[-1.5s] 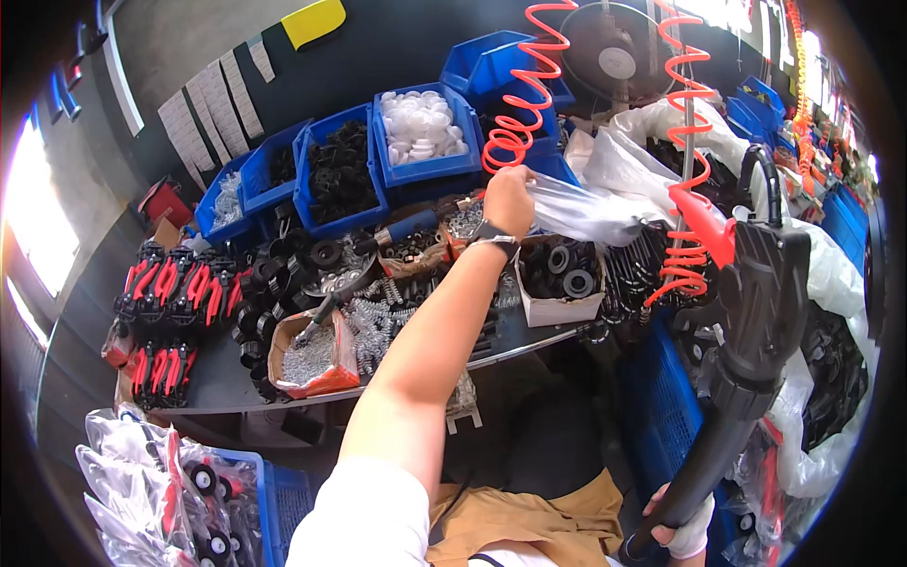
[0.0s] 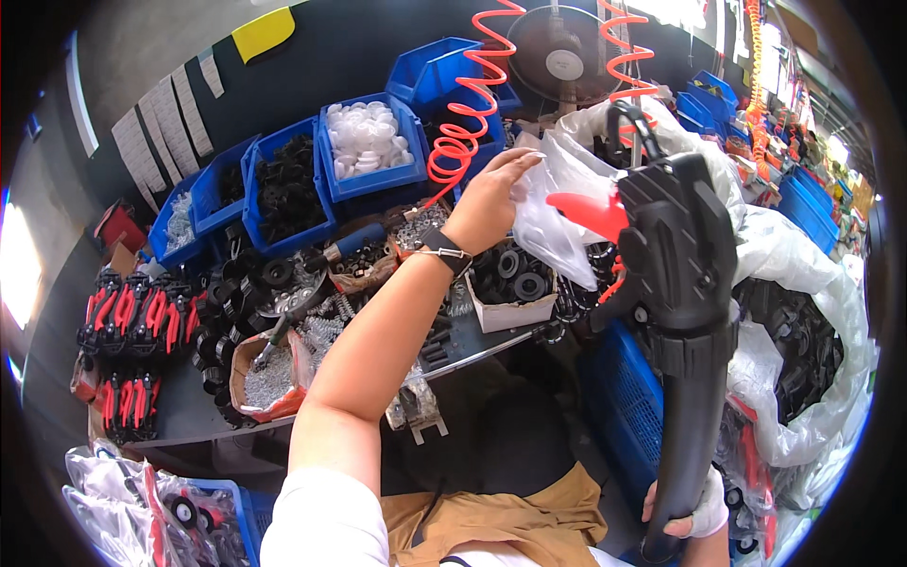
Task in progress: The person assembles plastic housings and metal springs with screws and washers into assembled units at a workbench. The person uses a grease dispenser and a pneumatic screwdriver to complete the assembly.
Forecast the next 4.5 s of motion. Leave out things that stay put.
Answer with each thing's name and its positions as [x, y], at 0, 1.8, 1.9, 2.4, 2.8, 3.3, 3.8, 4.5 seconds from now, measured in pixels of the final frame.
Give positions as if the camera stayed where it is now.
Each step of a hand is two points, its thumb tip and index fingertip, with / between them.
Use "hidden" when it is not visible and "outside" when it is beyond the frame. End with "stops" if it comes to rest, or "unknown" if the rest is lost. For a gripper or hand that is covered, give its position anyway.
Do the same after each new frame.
long black assembled unit with red lever: [690, 333] [236, 393] [229, 393] hidden hidden hidden hidden hidden
clear plastic bag: [553, 220] [221, 374] [213, 374] hidden hidden hidden hidden hidden
left hand: [505, 201]/[542, 167] [301, 432]/[312, 427] [292, 436]/[303, 436] unknown
right hand: [663, 531]/[667, 475] [319, 501]/[298, 450] [305, 507]/[278, 458] [280, 435]/[248, 409] [288, 486]/[267, 488] [297, 515]/[279, 521] [336, 527]/[322, 522] [396, 445]/[391, 441]

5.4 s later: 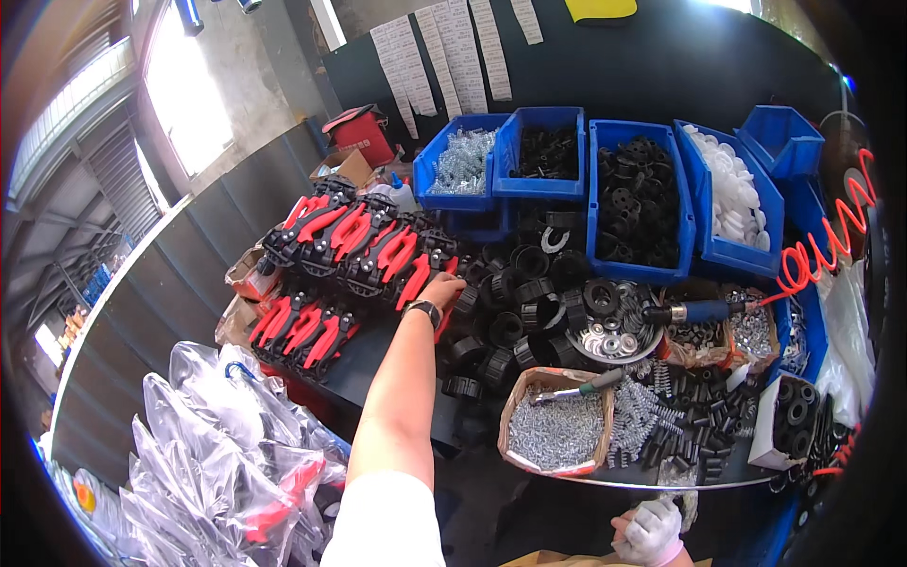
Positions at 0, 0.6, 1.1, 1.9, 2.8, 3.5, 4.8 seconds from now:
black handle housing with red lever: [445, 283] [484, 316] [623, 500] [642, 489] [664, 496] [651, 503] [651, 516]
flat black plastic ring: hidden hidden hidden hidden [703, 486] [672, 488] hidden
left hand: [465, 281]/[461, 282] [372, 256]/[352, 226] [638, 508]/[647, 463] [662, 480]/[664, 453] [683, 506]/[680, 469] [668, 485]/[681, 470] [666, 519]/[667, 495]
right hand: [624, 525]/[628, 528] [661, 501]/[667, 496] [693, 384]/[706, 376] [758, 386]/[757, 386] [701, 502]/[708, 487] [783, 302]/[782, 306] [699, 541]/[692, 533]

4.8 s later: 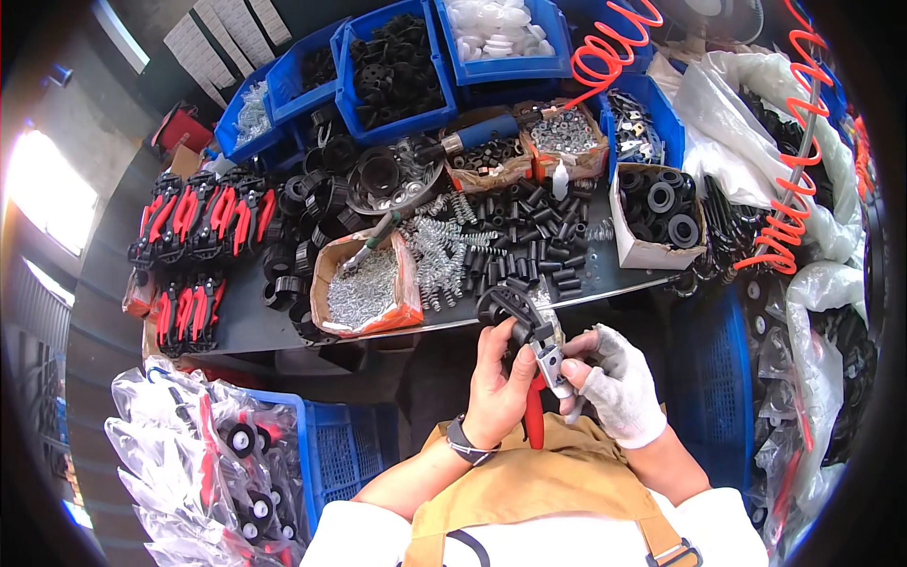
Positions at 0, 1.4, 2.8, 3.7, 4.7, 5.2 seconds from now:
black handle housing with red lever: [527, 354] [539, 415] [509, 333] [373, 237] [359, 275] [448, 198]
flat black plastic ring: hidden hidden hidden hidden [391, 260] [525, 123]
metal bracket: [551, 363] [569, 393] [505, 296] [398, 271] hidden hidden
long metal rod: hidden hidden [735, 316] [545, 330] [443, 411] [546, 401]
left hand: [528, 350]/[520, 324] [567, 404]/[582, 363] [505, 300]/[510, 266] [395, 284]/[356, 232] [393, 338]/[368, 300] [502, 279]/[472, 283]
right hand: [568, 367]/[562, 360] [586, 401]/[578, 371] [726, 394]/[748, 351] [672, 405]/[673, 393] [483, 159]/[471, 152] [553, 215]/[522, 207]

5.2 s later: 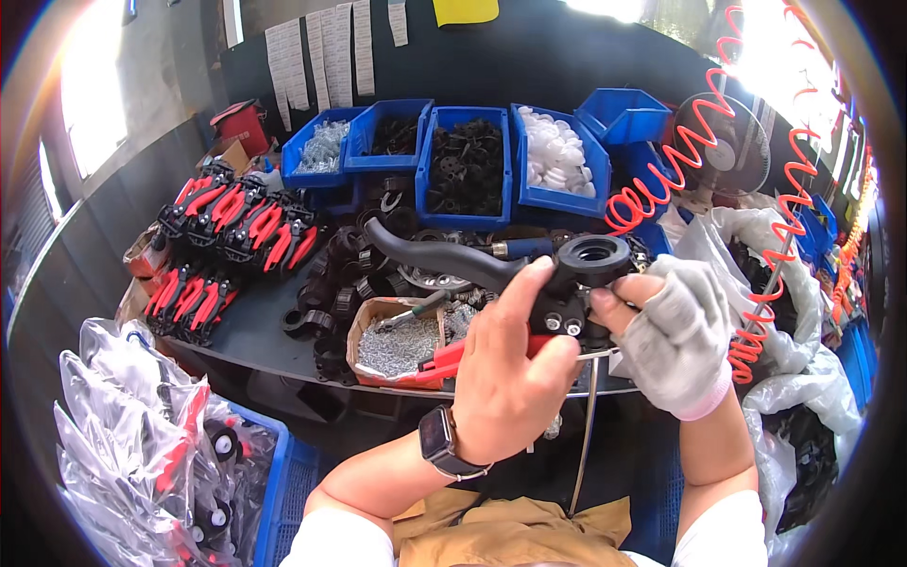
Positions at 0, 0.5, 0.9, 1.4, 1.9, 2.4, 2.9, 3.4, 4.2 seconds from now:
black handle housing with red lever: [531, 291] [512, 360] [516, 444] [535, 456] [537, 446] stops
flat black plastic ring: [592, 255] [554, 327] [546, 377] [538, 417] [537, 412] [537, 412] [537, 412] [537, 412] hidden
long metal rod: [587, 425] [569, 447] [552, 384] [539, 417] hidden hidden hidden hidden hidden
black plastic cup housing: [433, 251] [433, 251] [433, 251] [433, 251] [433, 251] [447, 246] [404, 209] [338, 258] [522, 392]
left hand: [566, 348]/[558, 343] [537, 403]/[541, 400] [517, 508]/[560, 495] [543, 485]/[570, 468] [483, 366]/[493, 350] [435, 253]/[434, 241] [407, 216]/[397, 209] [328, 261]/[322, 250] [532, 425]/[510, 372]
right hand: [614, 311]/[611, 301] [568, 428]/[558, 416] [542, 429]/[523, 420] [561, 377]/[559, 372] [517, 333]/[518, 324] [509, 337]/[513, 325] [546, 375]/[542, 343] [583, 389]/[591, 376] [550, 435]/[552, 425]

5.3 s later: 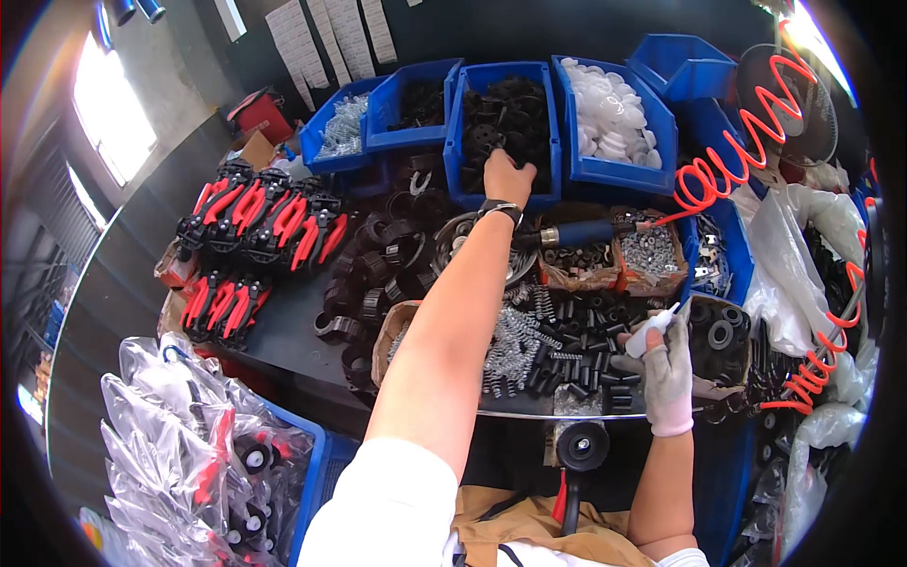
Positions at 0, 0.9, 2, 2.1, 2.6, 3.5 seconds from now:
small white grease bottle: [649, 333] [592, 446] [586, 469] [584, 472] [647, 474] [617, 495]
black flanged plastic cap: [496, 145] [548, 442] [542, 454] [545, 455] [553, 456] [574, 473]
left hand: [529, 174]/[514, 166] [547, 458]/[545, 431] [543, 466]/[541, 462] [544, 468]/[545, 463] [543, 467]/[541, 437] [561, 476]/[555, 476]
right hand: [657, 326]/[652, 315] [557, 457]/[570, 434] [559, 467]/[568, 453] [561, 467]/[568, 454] [609, 486]/[622, 470] [584, 481]/[601, 472]

